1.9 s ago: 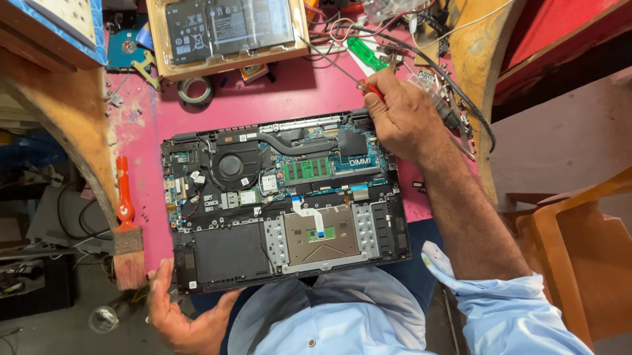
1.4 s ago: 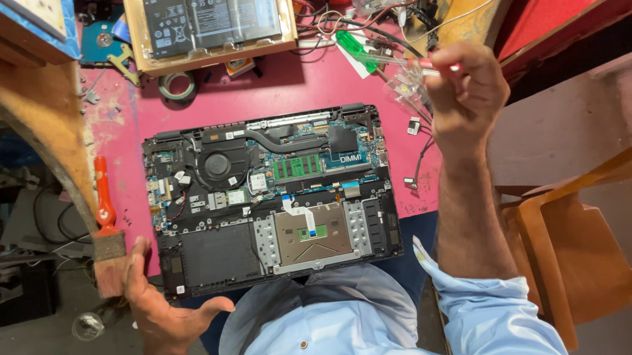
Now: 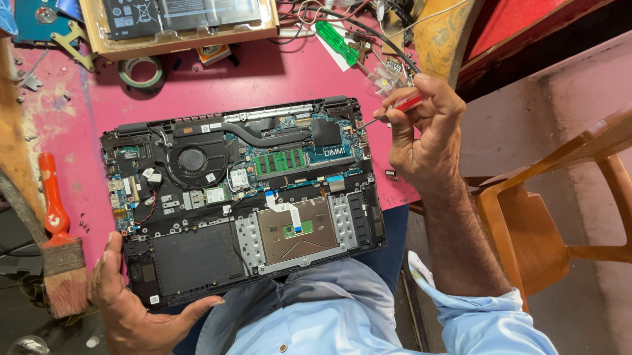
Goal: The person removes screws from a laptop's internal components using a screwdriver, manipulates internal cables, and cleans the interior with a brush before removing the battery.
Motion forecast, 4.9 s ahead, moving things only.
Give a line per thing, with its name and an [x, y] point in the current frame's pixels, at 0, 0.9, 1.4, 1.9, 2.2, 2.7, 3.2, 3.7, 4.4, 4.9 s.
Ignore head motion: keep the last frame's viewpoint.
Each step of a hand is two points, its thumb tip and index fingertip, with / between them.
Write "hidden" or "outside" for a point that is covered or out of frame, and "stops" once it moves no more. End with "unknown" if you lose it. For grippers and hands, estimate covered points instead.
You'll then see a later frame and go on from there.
red-handled screwdriver: [393, 109] [386, 109] [383, 109] [381, 110] [378, 110] [387, 106] [374, 121] [379, 113] [381, 113] [387, 111]
right hand: [388, 111]/[420, 83] [377, 111]/[410, 80] [372, 113]/[414, 82] [372, 112]/[405, 86] [372, 112]/[402, 88] [389, 98]/[401, 82] [382, 112]/[382, 95] [387, 116]/[376, 89] [378, 104]/[389, 80] [403, 112]/[397, 87]

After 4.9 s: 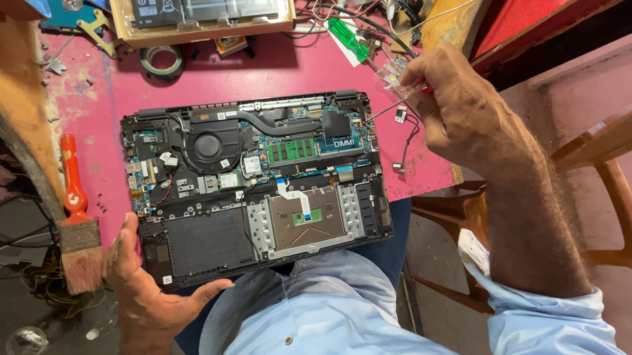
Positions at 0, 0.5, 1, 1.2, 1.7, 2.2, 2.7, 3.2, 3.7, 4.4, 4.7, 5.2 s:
red-handled screwdriver: [401, 101] [433, 98] hidden hidden hidden hidden hidden [434, 120] [433, 122] [430, 125] [435, 118] [443, 105]
right hand: [416, 102]/[412, 76] [446, 97]/[458, 71] [373, 123]/[370, 114] [367, 123]/[369, 116] [369, 125]/[376, 118] [365, 122]/[370, 116] [369, 122]/[374, 115] [376, 123]/[376, 114] [384, 125]/[390, 116] [379, 121]/[373, 119] [400, 129]/[400, 123] [438, 113]/[434, 89]

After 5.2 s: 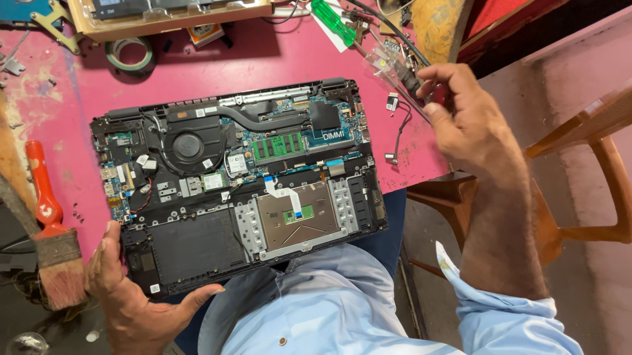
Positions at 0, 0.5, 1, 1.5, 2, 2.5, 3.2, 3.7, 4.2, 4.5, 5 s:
red-handled screwdriver: [434, 96] [389, 67] [381, 68] [380, 68] [369, 65] [365, 73] [373, 69] [372, 67] [376, 58] [372, 65] [379, 69]
right hand: [429, 104]/[424, 79] [380, 62]/[409, 45] [371, 66]/[397, 47] [373, 64]/[392, 44] [356, 41]/[391, 49] [372, 58]/[374, 47] [369, 54]/[381, 32] [371, 65]/[374, 35] [375, 58]/[375, 32] [371, 59]/[369, 34] [376, 64]/[389, 35]

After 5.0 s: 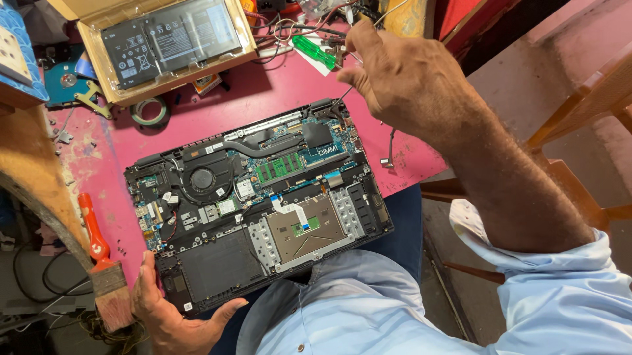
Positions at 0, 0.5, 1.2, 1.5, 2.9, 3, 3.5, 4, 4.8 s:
red-handled screwdriver: [354, 86] [350, 83] hidden hidden [338, 78] [337, 79] [330, 84] [318, 101] [323, 100]
right hand: [349, 82]/[355, 55] [341, 80]/[345, 59] [333, 114]/[333, 107] [346, 105]/[343, 103] [325, 76]/[343, 54] [325, 80]/[341, 55] [312, 82]/[334, 62] [313, 96]/[305, 78] [320, 92]/[311, 73]

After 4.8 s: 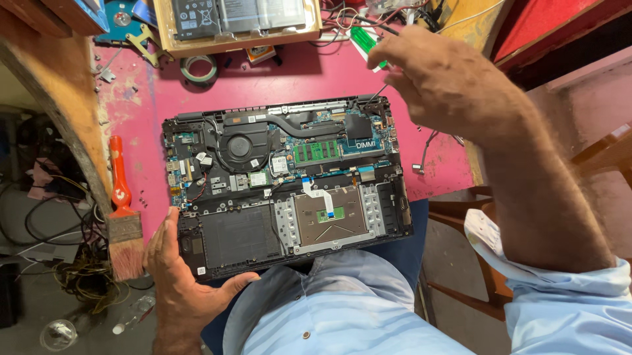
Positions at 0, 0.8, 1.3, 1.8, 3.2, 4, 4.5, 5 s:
red-handled screwdriver: [385, 86] [389, 84] [396, 81] [399, 82] [393, 104] [377, 107] [444, 105] [456, 118]
right hand: [384, 77]/[380, 56] [386, 78]/[391, 50] [393, 75]/[401, 50] [401, 88]/[402, 52] [388, 105]/[385, 97] [377, 109]/[375, 102] [439, 109]/[440, 106] [455, 120]/[459, 107]

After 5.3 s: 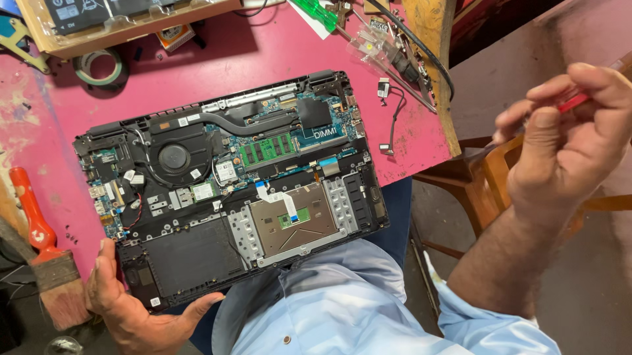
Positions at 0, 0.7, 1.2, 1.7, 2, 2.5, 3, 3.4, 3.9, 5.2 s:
red-handled screwdriver: [543, 118] [385, 107] [387, 95] [383, 97] [375, 94] [383, 91] [384, 89] [381, 97] [389, 98] [368, 57]
black laptop with exposed internals: [233, 189] [237, 193] [239, 202] [238, 203] [237, 202] [238, 200] [237, 200] [238, 203] [241, 201] [242, 199]
left hand: [219, 295]/[102, 260] [222, 294]/[101, 260] [226, 298]/[108, 266] [227, 299]/[108, 266] [228, 304]/[107, 265] [227, 306]/[105, 267] [226, 307]/[107, 270] [228, 308]/[105, 267] [229, 304]/[108, 265] [227, 299]/[108, 268]
right hand: [539, 98]/[562, 76] [355, 110]/[350, 77] [351, 119]/[324, 84] [352, 124]/[321, 93] [349, 117]/[322, 73] [357, 123]/[323, 82] [352, 121]/[320, 88] [347, 126]/[330, 89] [350, 112]/[340, 91] [342, 59]/[339, 57]

